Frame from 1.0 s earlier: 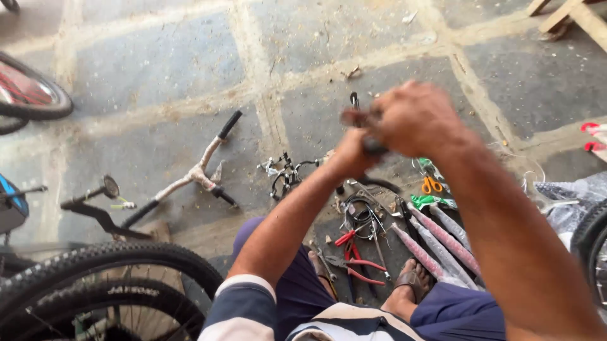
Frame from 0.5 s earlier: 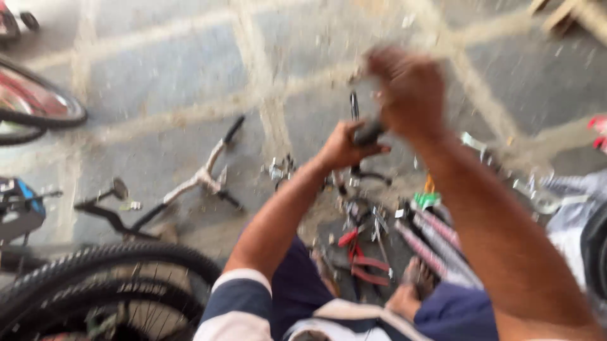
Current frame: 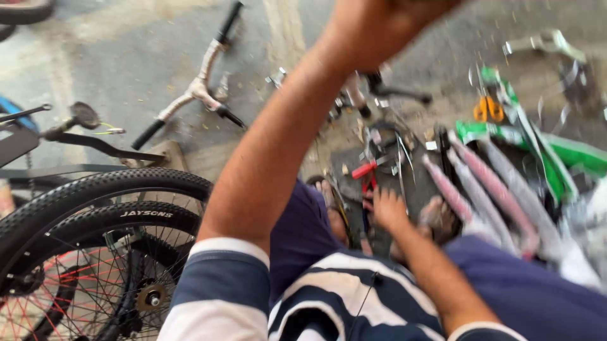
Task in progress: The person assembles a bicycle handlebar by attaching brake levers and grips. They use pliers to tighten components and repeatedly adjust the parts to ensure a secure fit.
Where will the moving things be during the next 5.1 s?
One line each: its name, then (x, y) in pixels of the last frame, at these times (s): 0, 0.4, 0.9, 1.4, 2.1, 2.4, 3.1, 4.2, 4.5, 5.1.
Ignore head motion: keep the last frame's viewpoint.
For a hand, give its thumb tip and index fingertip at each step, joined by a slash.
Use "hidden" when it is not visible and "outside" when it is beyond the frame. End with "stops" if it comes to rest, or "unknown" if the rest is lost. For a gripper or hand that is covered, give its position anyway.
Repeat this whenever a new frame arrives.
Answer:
handlebar with black grip and brake levers: (368, 81) (376, 44) (389, 51) (387, 54) (405, 64) (406, 70) (405, 80) (394, 77) stops
red-handled combination pliers: (370, 201) (389, 183) hidden outside hidden hidden outside (505, 34) (486, 32) (486, 42)
left hand: (444, 10)/(433, 5) outside outside outside (493, 20)/(473, 1) (483, 28)/(468, 5) (465, 46)/(446, 31) (441, 44)/(427, 30) (440, 49)/(427, 32) (433, 59)/(423, 21)
right hand: (364, 198)/(374, 182) (396, 199)/(390, 175) outside outside outside unknown

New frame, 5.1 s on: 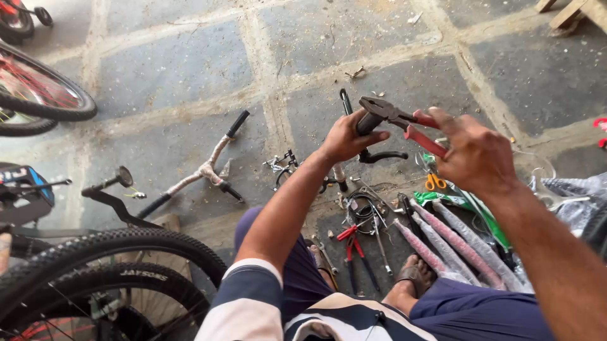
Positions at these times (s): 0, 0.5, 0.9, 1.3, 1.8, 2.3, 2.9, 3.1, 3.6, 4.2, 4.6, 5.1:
handlebar with black grip and brake levers: (360, 153) (359, 147) (380, 152) (385, 186) (367, 198) (335, 191) (324, 190) (330, 192) (327, 194) (311, 206) (319, 195) (308, 203)
red-handled combination pliers: (403, 121) (371, 255) (351, 252) stops
left hand: (382, 138)/(373, 119) (373, 153)/(338, 116) (389, 155)/(357, 107) (404, 184)/(418, 120) (385, 200)/(390, 158) (342, 200)/(329, 167) (337, 197)/(317, 165) (332, 206)/(321, 169) (334, 205)/(325, 175) (333, 202)/(316, 179) (326, 200)/(306, 181) (309, 208)/(281, 205)
right hand: (429, 146)/(431, 115) (358, 253)/(377, 252) (356, 201)/(373, 179) (351, 224)/(364, 212) (361, 215)/(354, 196) (323, 216)/(312, 201) (323, 220)/(313, 197) (323, 223)/(315, 208) (321, 224)/(321, 197) (317, 249)/(333, 228) (344, 263)/(351, 247) (346, 312)/(348, 315)

